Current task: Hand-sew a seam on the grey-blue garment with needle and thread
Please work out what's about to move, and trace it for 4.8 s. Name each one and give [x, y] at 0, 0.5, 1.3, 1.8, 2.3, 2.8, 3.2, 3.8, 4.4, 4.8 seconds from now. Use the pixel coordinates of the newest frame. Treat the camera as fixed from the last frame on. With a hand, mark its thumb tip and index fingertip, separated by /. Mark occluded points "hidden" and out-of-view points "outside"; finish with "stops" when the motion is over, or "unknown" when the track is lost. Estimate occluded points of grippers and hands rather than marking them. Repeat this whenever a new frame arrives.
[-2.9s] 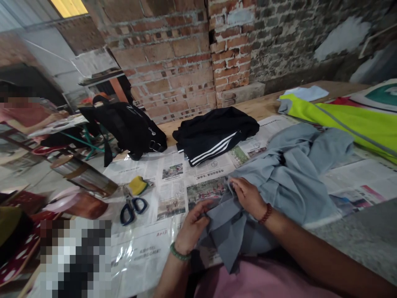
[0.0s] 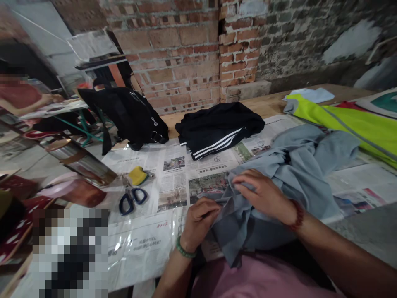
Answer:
sewing needle with thread: [231, 183] [221, 206] [223, 192] [225, 178] [220, 174] [220, 164] [223, 162] [217, 201] [216, 201] [215, 204]
left hand: [219, 212]/[224, 213] [220, 211]/[224, 211] [221, 211]/[220, 209] [221, 220]/[217, 219] [219, 216]/[215, 216] [219, 217]/[214, 217] [219, 218]/[215, 217] [216, 211]/[214, 212] stops
right hand: [236, 189]/[231, 190] [224, 208]/[220, 208] [223, 186]/[226, 190] [225, 178]/[230, 181] [223, 174]/[219, 174] [228, 168]/[219, 168] [228, 166]/[220, 166] [225, 200]/[218, 207] [224, 201]/[218, 209] [223, 204]/[216, 211]

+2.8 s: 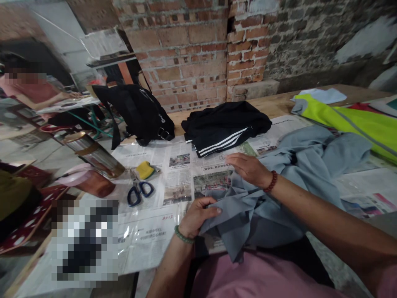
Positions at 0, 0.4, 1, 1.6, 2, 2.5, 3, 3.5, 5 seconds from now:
grey-blue garment: [294, 180] [294, 181] [293, 183] [294, 184] [293, 184] [293, 185] [291, 183] [288, 186] [287, 185]
sewing needle with thread: [226, 160] [228, 159] [221, 196] [220, 196] [219, 198] [219, 194] [217, 201] [218, 196] [224, 169]
left hand: [222, 211]/[218, 211] [222, 212]/[218, 211] [220, 205]/[218, 206] [219, 205]/[218, 206] [220, 205]/[219, 206] [220, 202]/[218, 205] [218, 201]/[216, 204] [220, 203]/[219, 205] [216, 205]/[213, 207]
right hand: [233, 164]/[224, 164] [233, 163]/[225, 163] [229, 195]/[222, 202] [228, 196]/[222, 204] [226, 199]/[219, 205] [227, 193]/[214, 189] [221, 205]/[216, 203] [223, 195]/[220, 200] [231, 175]/[223, 173]

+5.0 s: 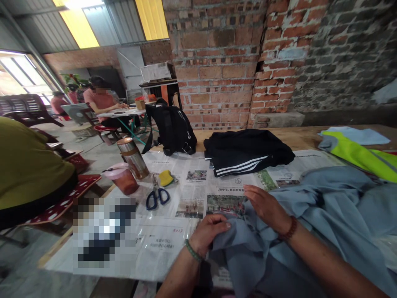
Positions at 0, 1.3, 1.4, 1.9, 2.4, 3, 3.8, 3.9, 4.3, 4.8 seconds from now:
sewing needle with thread: [244, 191] [228, 230] [229, 225] [230, 225] [230, 224] [235, 210] [232, 206] [233, 204] [242, 193] [238, 189]
left hand: [232, 226]/[228, 228] [224, 218]/[221, 216] [224, 219]/[222, 216] [227, 223]/[229, 223] [228, 223]/[232, 224] [229, 220]/[232, 222] [225, 219]/[223, 203] [225, 217]/[221, 201] [226, 218]/[225, 208] [226, 220]/[226, 218]
right hand: [251, 199]/[242, 195] [232, 229]/[231, 237] [232, 228]/[231, 235] [231, 228]/[232, 236] [236, 228]/[231, 227] [236, 209]/[231, 203] [234, 206]/[234, 207] [235, 204]/[235, 205] [242, 193]/[244, 193] [242, 190]/[238, 189]

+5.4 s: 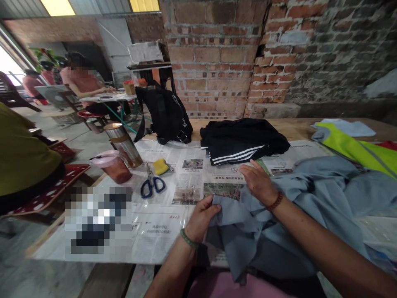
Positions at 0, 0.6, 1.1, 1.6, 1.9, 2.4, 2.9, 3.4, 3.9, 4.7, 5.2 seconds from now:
grey-blue garment: [308, 211] [307, 212] [306, 211] [306, 212] [306, 212] [304, 211] [309, 206] [310, 201] [309, 202] [310, 206] [309, 206]
sewing needle with thread: [239, 168] [227, 199] [228, 197] [226, 201] [225, 200] [222, 204] [227, 197] [239, 184] [234, 181] [249, 186] [230, 218]
left hand: [222, 207]/[222, 205] [222, 205]/[220, 207] [221, 203]/[219, 203] [223, 204]/[220, 208] [225, 206]/[222, 209] [222, 203]/[221, 204] [226, 204]/[224, 206] [228, 202]/[228, 204] [224, 200]/[221, 200] [221, 198]/[217, 200] [220, 199]/[219, 200]
right hand: [244, 175]/[236, 172] [235, 201]/[226, 204] [241, 206]/[225, 207] [232, 208]/[221, 210] [230, 206]/[223, 204] [226, 209]/[224, 206] [233, 203]/[228, 203] [242, 184]/[239, 189] [240, 189]/[232, 187] [259, 190]/[250, 187] [235, 220]/[230, 226]

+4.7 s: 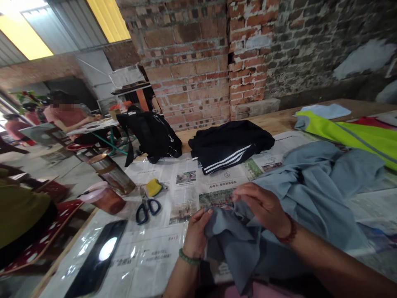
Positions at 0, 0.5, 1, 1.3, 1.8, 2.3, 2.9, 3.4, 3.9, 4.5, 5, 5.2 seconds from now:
sewing needle with thread: [234, 196] [223, 232] [222, 220] [223, 221] [231, 213] [224, 215] [226, 202] [228, 187] [226, 188] [223, 197] [221, 208] [220, 208]
left hand: [214, 211]/[211, 214] [214, 213]/[214, 213] [214, 216]/[215, 214] [220, 221]/[222, 219] [218, 223]/[223, 220] [219, 222]/[222, 220] [222, 217]/[222, 214] [219, 217]/[218, 216] [219, 218]/[217, 218] [218, 217]/[217, 215] stops
right hand: [244, 198]/[235, 197] [227, 234]/[225, 240] [223, 223]/[224, 231] [223, 222]/[226, 229] [236, 216]/[230, 213] [225, 215]/[221, 214] [225, 200]/[229, 207] [228, 184]/[230, 190] [232, 193]/[223, 191] [229, 199]/[222, 200] [226, 212]/[220, 216] [228, 213]/[220, 219]

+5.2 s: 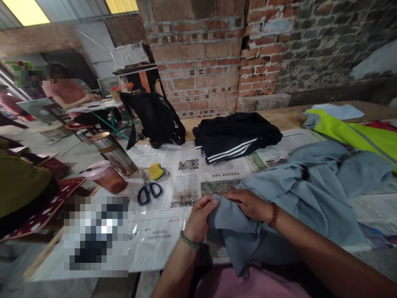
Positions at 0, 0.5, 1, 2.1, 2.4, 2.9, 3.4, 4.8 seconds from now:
sewing needle with thread: [223, 195] [222, 197] [222, 194] [224, 198] [229, 185] [229, 181] [233, 185] [228, 204]
left hand: [219, 202]/[218, 203] [220, 202]/[220, 203] [221, 202]/[220, 203] [220, 202]/[219, 204] [220, 201]/[219, 201] [220, 201]/[217, 201] [218, 201]/[215, 199] [224, 210]/[228, 209]
right hand: [230, 200]/[221, 206] [229, 203]/[221, 206] [231, 195]/[223, 194] [231, 202]/[225, 202] [233, 184]/[230, 186] [235, 190]/[228, 189] [240, 187]/[234, 185] [228, 210]/[230, 216]

